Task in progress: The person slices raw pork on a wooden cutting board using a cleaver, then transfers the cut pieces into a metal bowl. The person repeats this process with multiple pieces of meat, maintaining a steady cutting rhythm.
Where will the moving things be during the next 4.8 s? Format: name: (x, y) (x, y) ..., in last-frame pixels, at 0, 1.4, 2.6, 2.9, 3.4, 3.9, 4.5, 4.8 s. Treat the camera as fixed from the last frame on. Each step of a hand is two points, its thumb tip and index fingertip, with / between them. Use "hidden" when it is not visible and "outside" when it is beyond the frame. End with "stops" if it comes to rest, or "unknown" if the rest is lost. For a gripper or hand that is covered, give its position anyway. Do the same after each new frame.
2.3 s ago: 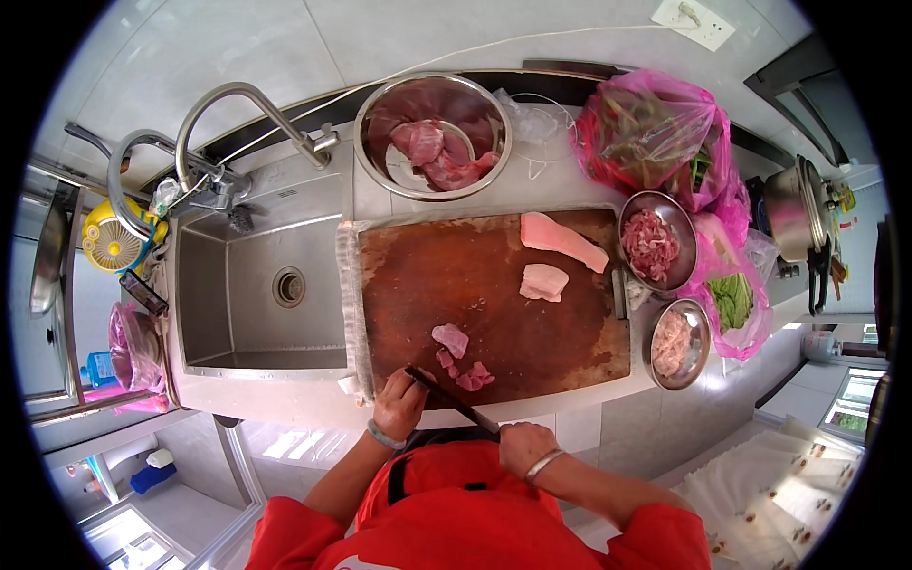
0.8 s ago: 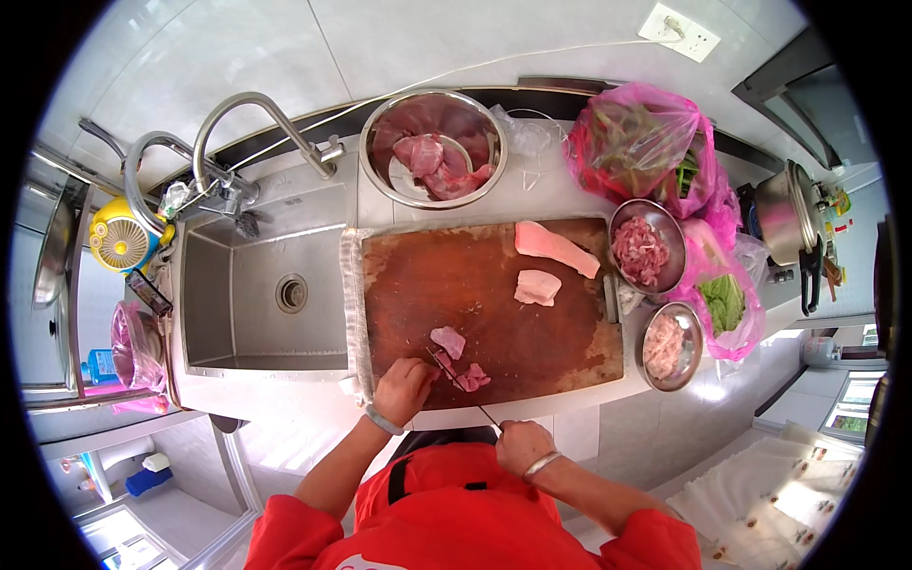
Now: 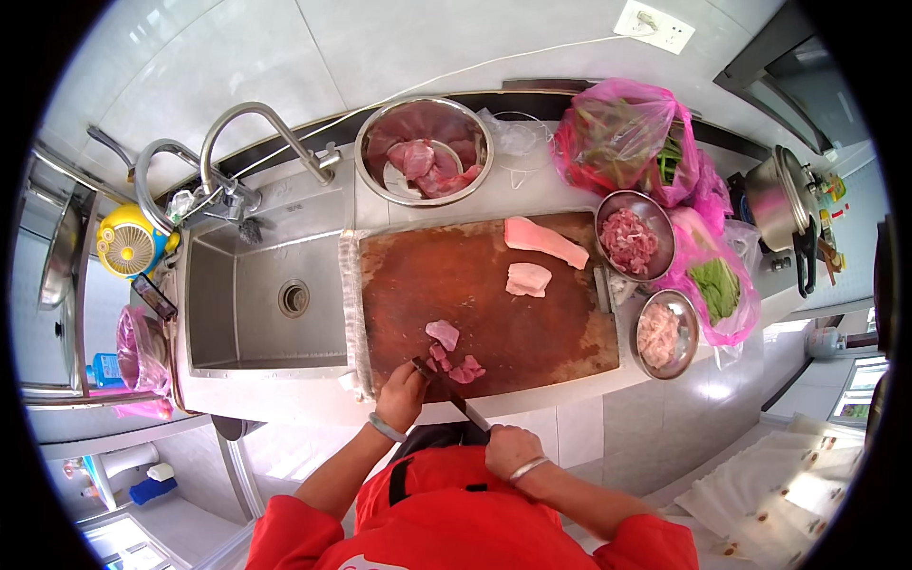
dark steel cleaver: (449, 392) (447, 388) (450, 389) (443, 391) (447, 392) (434, 385) (444, 389) (432, 372)
right hand: (496, 443)/(498, 442) (482, 443)/(484, 443) (483, 446)/(485, 446) (472, 443)/(475, 442) (476, 446)/(478, 446) (465, 439)/(467, 438) (469, 442)/(474, 442) (457, 432)/(460, 429)

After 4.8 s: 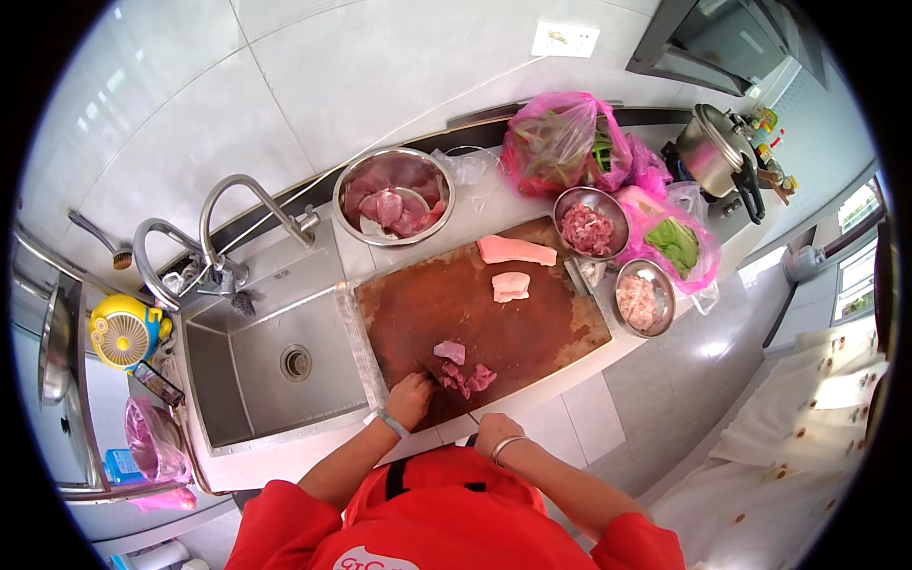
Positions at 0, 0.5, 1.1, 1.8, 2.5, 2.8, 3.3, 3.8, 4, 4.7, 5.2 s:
dark steel cleaver: (447, 392) (473, 406) (479, 419) (488, 375) (485, 368) (468, 375) (488, 359) (467, 381) (458, 380) (454, 377) (448, 379)
lean pink pork chunk: (450, 351) (450, 351) (455, 355) (424, 334) (422, 352) (409, 356) (429, 372) (433, 370) (433, 379) hidden hidden
pile of sliced pork: (469, 379) (469, 379) (469, 379) (482, 359) stops
left hand: (431, 393)/(434, 386) (421, 366)/(424, 361) (450, 366)/(458, 364) (430, 331)/(434, 326) (429, 343)/(421, 340) (410, 344)/(410, 343) (431, 370)/(434, 365) (435, 382)/(429, 366) (437, 387)/(438, 379) (442, 386)/(439, 364) (440, 392)/(441, 368)
right hand: (486, 438)/(487, 436) (521, 439)/(525, 432) (529, 443)/(532, 440) (528, 413)/(528, 414) (514, 415)/(516, 417) (501, 417)/(506, 421) (515, 405)/(517, 407) (505, 415)/(504, 415) (507, 412)/(509, 412) (518, 389)/(516, 389) (513, 385)/(514, 383)

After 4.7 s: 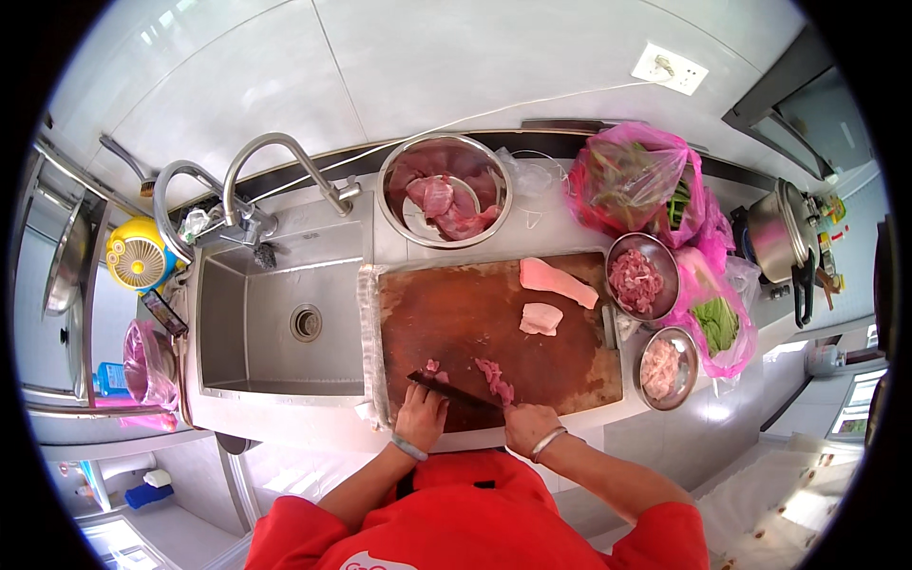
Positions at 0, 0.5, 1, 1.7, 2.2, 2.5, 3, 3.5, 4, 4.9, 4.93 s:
dark steel cleaver: (456, 393) (450, 393) (434, 387) (449, 394) (463, 402) (438, 388) (451, 396) (457, 402) (463, 407) (474, 392) (476, 394)
right hand: (515, 425)/(513, 423) (511, 419)/(513, 416) (490, 420)/(492, 416) (506, 425)/(506, 425) (517, 434)/(517, 433) (494, 423)/(495, 423) (503, 432)/(504, 430) unknown

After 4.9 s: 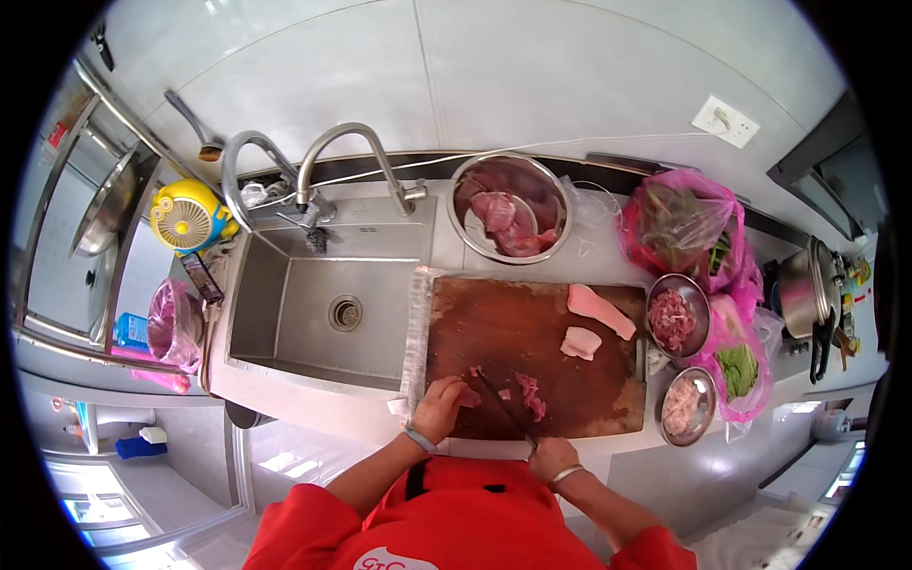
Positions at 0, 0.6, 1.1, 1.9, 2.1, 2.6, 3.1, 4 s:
dark steel cleaver: (506, 406) (497, 412) (487, 420) (483, 421) (481, 422) (473, 407) (483, 420) (479, 421)
right hand: (535, 454)/(537, 455) (525, 464)/(528, 464) (520, 466)/(523, 463) (508, 471)/(513, 470) (508, 474)/(513, 472) (496, 459)/(499, 458) (507, 472)/(510, 472) (502, 474)/(505, 474)

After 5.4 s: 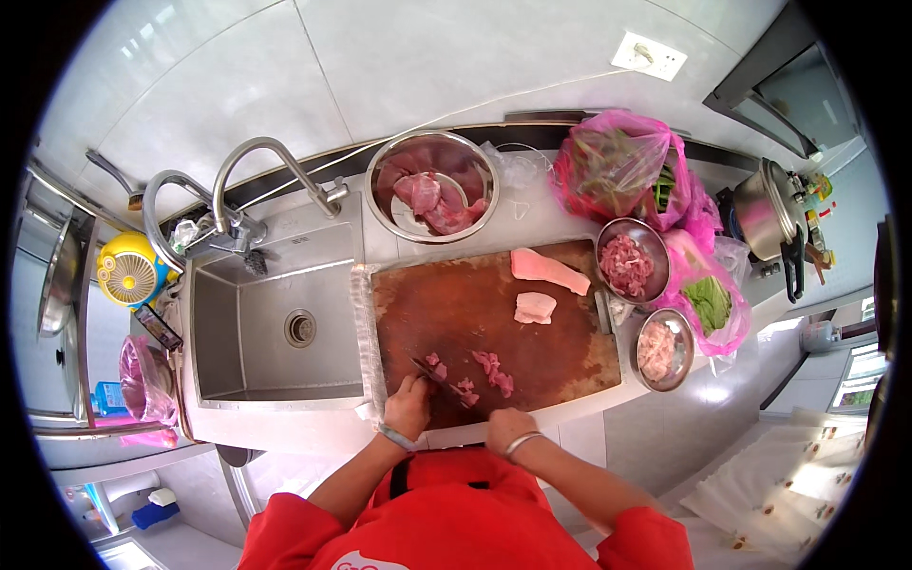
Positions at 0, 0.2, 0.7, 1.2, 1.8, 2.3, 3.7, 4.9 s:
dark steel cleaver: (449, 388) (478, 380) (465, 381) (448, 397) (441, 391) (453, 399) (468, 399) (484, 359)
left hand: (425, 391)/(430, 383) (429, 392)/(435, 384) (430, 392)/(436, 383) (429, 399)/(436, 386) (429, 400)/(436, 390) (430, 399)/(435, 392) (430, 397)/(434, 391) (475, 400)/(480, 390)
right hand: (496, 431)/(498, 430) (520, 423)/(522, 424) (495, 414)/(499, 416) (506, 430)/(506, 427) (497, 422)/(498, 421) (511, 433)/(511, 432) (522, 435)/(524, 435) (516, 411)/(524, 416)

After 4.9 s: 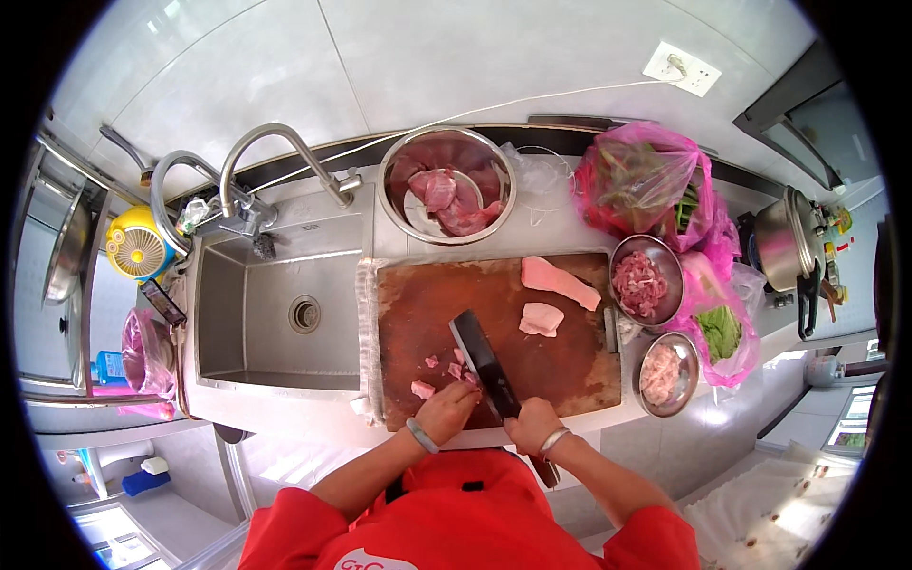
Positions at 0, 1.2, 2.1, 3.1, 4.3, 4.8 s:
dark steel cleaver: (484, 366) (455, 404) (459, 405) (452, 396) (433, 383) (454, 398)
left hand: (471, 406)/(477, 397) (427, 400)/(434, 389) (427, 400)/(434, 389) (417, 395)/(425, 381) stops
right hand: (510, 422)/(518, 427) (506, 443)/(508, 440) (508, 447)/(510, 444) (495, 439)/(497, 437) (476, 428)/(480, 426) (496, 440)/(501, 441)

